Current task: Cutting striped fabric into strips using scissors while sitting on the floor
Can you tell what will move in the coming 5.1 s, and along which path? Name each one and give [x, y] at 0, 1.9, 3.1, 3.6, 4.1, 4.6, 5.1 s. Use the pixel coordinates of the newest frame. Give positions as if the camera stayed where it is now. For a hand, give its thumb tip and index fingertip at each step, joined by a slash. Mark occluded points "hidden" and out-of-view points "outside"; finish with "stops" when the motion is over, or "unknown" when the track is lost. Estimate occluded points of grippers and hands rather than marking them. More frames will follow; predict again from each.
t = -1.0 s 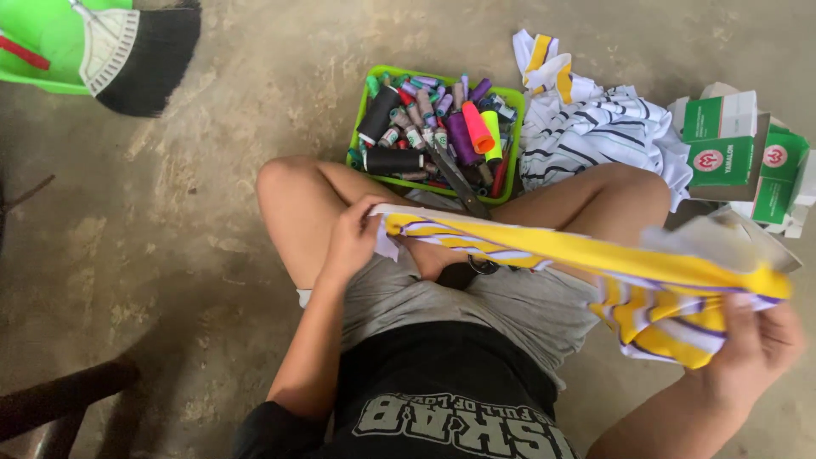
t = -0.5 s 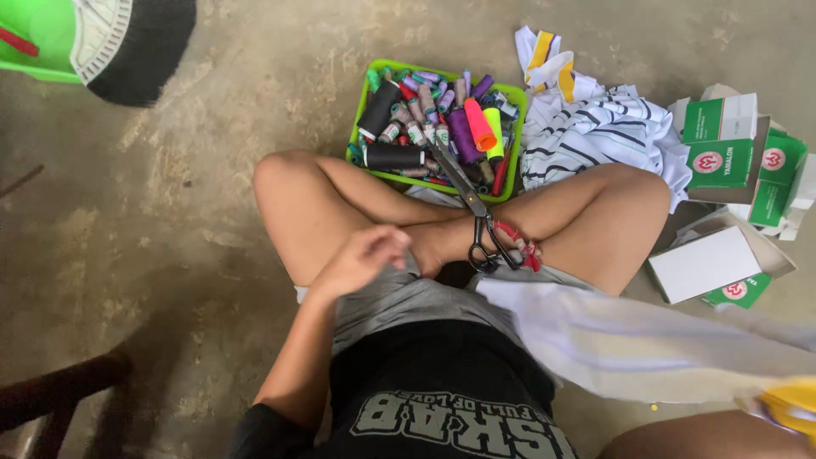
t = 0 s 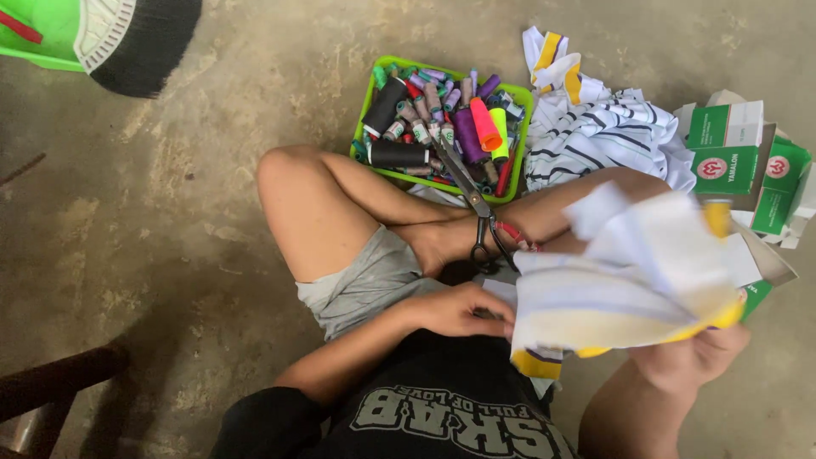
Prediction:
yellow, white and purple striped fabric: [631, 278] [642, 297] [467, 133] [444, 152] [451, 165] [454, 165] [470, 193]
left hand: [510, 335]/[516, 330] [415, 295]/[427, 281] [470, 226]/[479, 227] [444, 235]/[456, 224] [433, 264]/[437, 248] [426, 255]/[436, 246] [426, 293]/[434, 288]
right hand: [666, 326]/[694, 290] [796, 287]/outside [526, 179]/[546, 150] [510, 238]/[500, 226] [509, 240]/[505, 239] [488, 262]/[488, 257] [479, 286]/[481, 273]

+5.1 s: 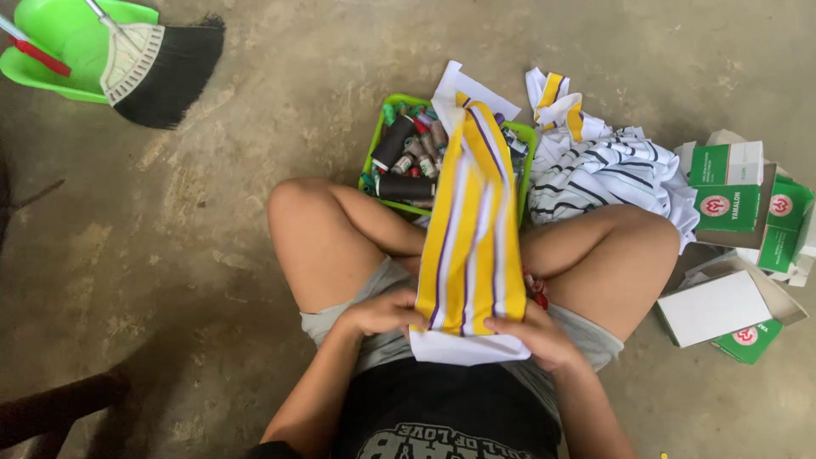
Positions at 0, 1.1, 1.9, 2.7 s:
yellow, white and purple striped fabric: [472, 223] [470, 196] [469, 201] [464, 183]
left hand: [428, 322]/[436, 317] [432, 271]/[432, 269] [448, 280]/[448, 280] [453, 263]/[454, 240]
right hand: [481, 317]/[483, 304] [521, 279]/[525, 261] [523, 268]/[526, 254] [482, 312]/[489, 287]

